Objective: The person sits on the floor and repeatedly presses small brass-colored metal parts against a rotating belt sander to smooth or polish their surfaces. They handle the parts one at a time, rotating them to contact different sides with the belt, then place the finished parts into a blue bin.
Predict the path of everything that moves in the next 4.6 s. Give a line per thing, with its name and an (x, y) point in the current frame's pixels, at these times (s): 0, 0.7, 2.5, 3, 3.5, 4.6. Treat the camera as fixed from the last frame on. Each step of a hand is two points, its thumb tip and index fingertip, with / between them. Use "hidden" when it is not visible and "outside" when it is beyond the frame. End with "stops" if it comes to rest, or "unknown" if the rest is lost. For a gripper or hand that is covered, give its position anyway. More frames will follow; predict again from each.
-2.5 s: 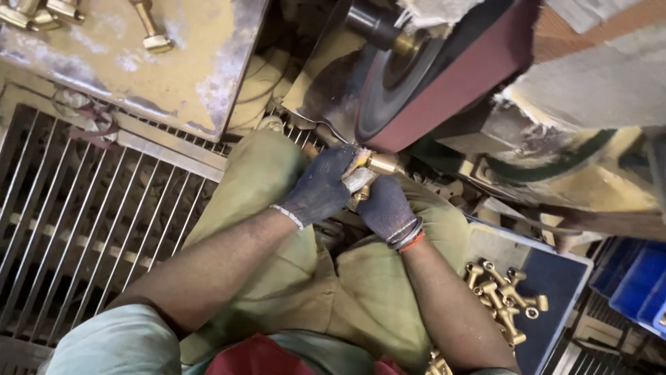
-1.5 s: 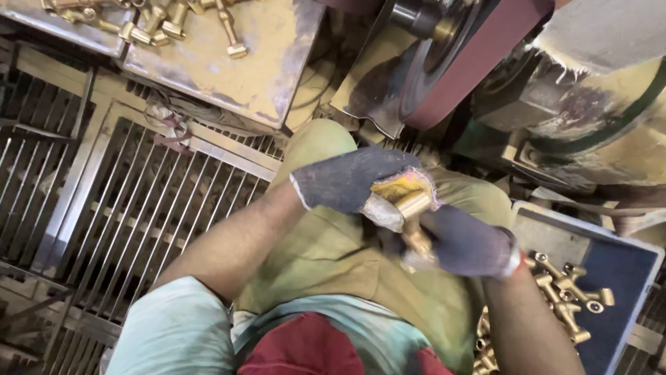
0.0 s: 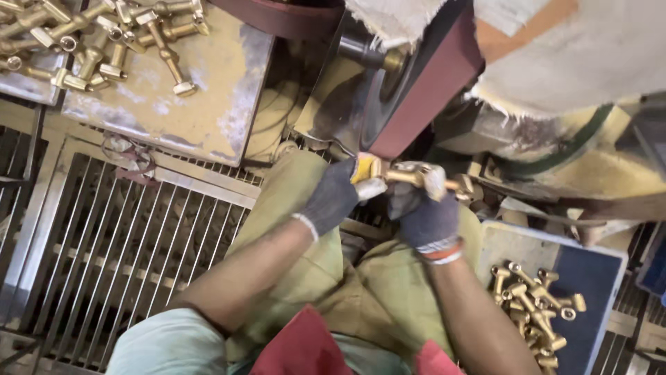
brass pipe fitting with T-shaped ends: hidden hidden hidden (579, 307) (569, 333) (380, 212)
left hand: (385, 182)/(385, 172) (382, 194)/(381, 182) (215, 151)/(233, 143) (281, 182)/(286, 164) (370, 251)/(377, 226) (391, 188)/(390, 186)
right hand: (436, 175)/(407, 172) (418, 165)/(405, 183) (559, 264)/(566, 254) (547, 298)/(557, 290) (540, 339)/(540, 312) (380, 221)/(374, 203)

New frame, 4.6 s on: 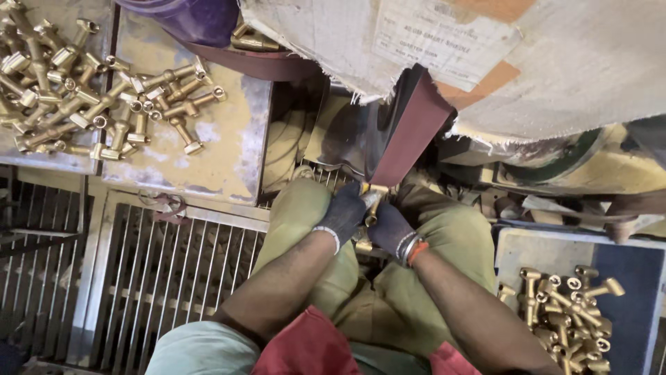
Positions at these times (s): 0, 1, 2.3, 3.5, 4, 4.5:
brass pipe fitting with T-shaped ends: (370, 217) (363, 221) (361, 215) (364, 212) (381, 246) (374, 208)
left hand: (376, 193)/(376, 191) (364, 195)/(368, 191) (368, 192)/(373, 188) (363, 185)/(369, 183) (385, 229)/(395, 210) (376, 192)/(379, 182)
right hand: (371, 225)/(364, 208) (349, 231)/(347, 209) (350, 223)/(352, 200) (362, 218)/(355, 206) (381, 267)/(362, 232) (369, 219)/(360, 203)

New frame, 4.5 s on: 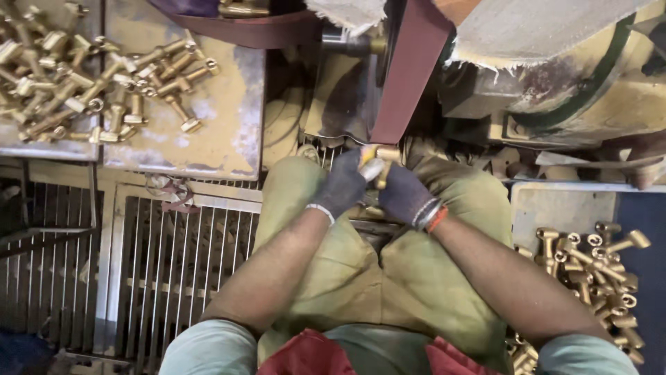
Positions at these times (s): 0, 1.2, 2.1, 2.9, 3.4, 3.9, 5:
brass pipe fitting with T-shaped ends: (381, 182) (386, 176) (381, 182) (374, 195) (374, 202) (425, 249) (387, 196)
left hand: (381, 165)/(384, 153) (385, 161)/(380, 147) (371, 172)/(369, 156) (373, 170)/(375, 166) (373, 171)/(377, 169) (442, 317)/(444, 276) (390, 170)/(389, 169)
right hand: (377, 194)/(365, 178) (385, 189)/(374, 178) (377, 196)/(369, 184) (364, 206)/(355, 186) (364, 210)/(356, 201) (421, 287)/(420, 266) (381, 204)/(372, 190)

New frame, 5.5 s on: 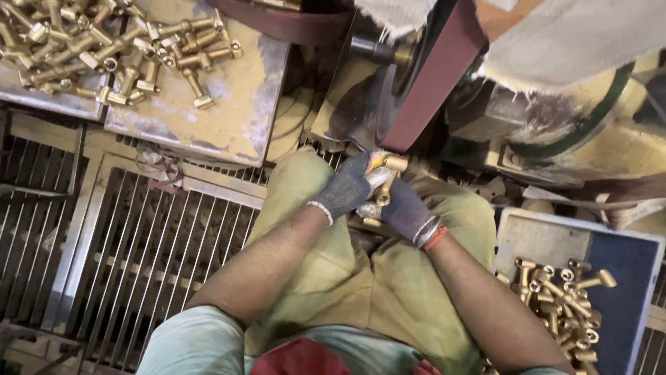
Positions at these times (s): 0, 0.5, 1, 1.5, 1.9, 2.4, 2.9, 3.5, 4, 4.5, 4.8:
brass pipe fitting with T-shaped ends: (383, 194) (374, 180) (376, 188) (363, 191) (366, 190) (371, 198) (373, 202) (366, 188) (371, 193) (373, 183) (374, 189)
left hand: (387, 171)/(391, 159) (373, 158)/(378, 159) (380, 163)/(384, 155) (362, 165)/(368, 165) (361, 164)/(367, 164) (368, 175)/(371, 173) (383, 184)/(380, 163) (366, 165)/(371, 159) (368, 162)/(370, 162) (375, 167)/(375, 156) (377, 165)/(381, 164)
right hand: (363, 209)/(366, 182) (359, 188)/(355, 177) (372, 195)/(367, 177) (351, 203)/(348, 183) (366, 201)/(353, 189) (355, 197)/(351, 190) (367, 218)/(361, 197) (355, 197)/(348, 183) (356, 190)/(353, 185) (370, 192)/(369, 182) (358, 195)/(352, 181)

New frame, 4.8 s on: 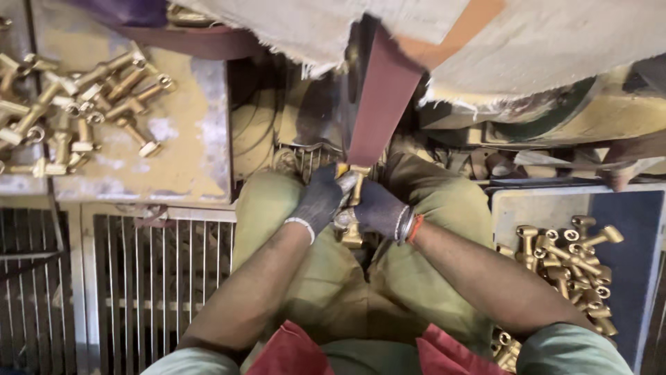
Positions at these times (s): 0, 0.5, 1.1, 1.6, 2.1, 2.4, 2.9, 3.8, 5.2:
brass pipe fitting with T-shaped ends: (355, 203) (353, 195) (350, 195) (362, 225) (396, 296) (376, 245) (345, 207) (424, 225) (422, 217)
left hand: (354, 174)/(359, 171) (351, 169)/(352, 163) (339, 176)/(343, 177) (366, 231)/(361, 199) (371, 279)/(360, 237) (371, 245)/(379, 218) (342, 183)/(346, 173) (372, 246)/(365, 203) (364, 242)/(353, 207)
right hand: (338, 218)/(330, 201) (346, 207)/(345, 194) (342, 217)/(332, 203) (351, 229)/(342, 208) (383, 321)/(372, 283) (364, 252)/(367, 235) (341, 222)/(336, 202) (440, 255)/(404, 213) (430, 220)/(406, 207)

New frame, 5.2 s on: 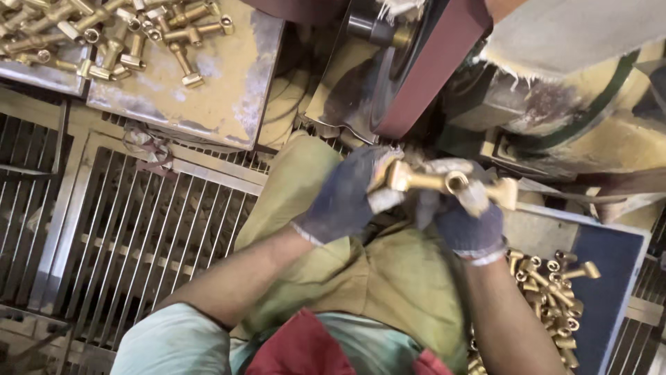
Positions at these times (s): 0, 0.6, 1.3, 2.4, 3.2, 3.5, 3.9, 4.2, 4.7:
brass pipe fitting with T-shaped ends: (454, 183) (425, 143) (408, 139) (459, 212) (406, 137) (407, 155) (450, 213) (453, 190) (406, 140)
left hand: (392, 199)/(391, 163) (392, 158)/(389, 152) (379, 139)/(384, 138) (401, 217)/(408, 178) (380, 142)/(382, 145) (381, 149)/(382, 146) (389, 221)/(386, 174) (393, 189)/(401, 193) (380, 143)/(382, 145)
right hand: (463, 184)/(439, 175) (427, 123)/(410, 140) (410, 117)/(401, 124) (471, 237)/(443, 202) (407, 123)/(398, 129) (410, 131)/(397, 131) (464, 212)/(428, 194) (465, 171)/(431, 175) (418, 121)/(405, 135)

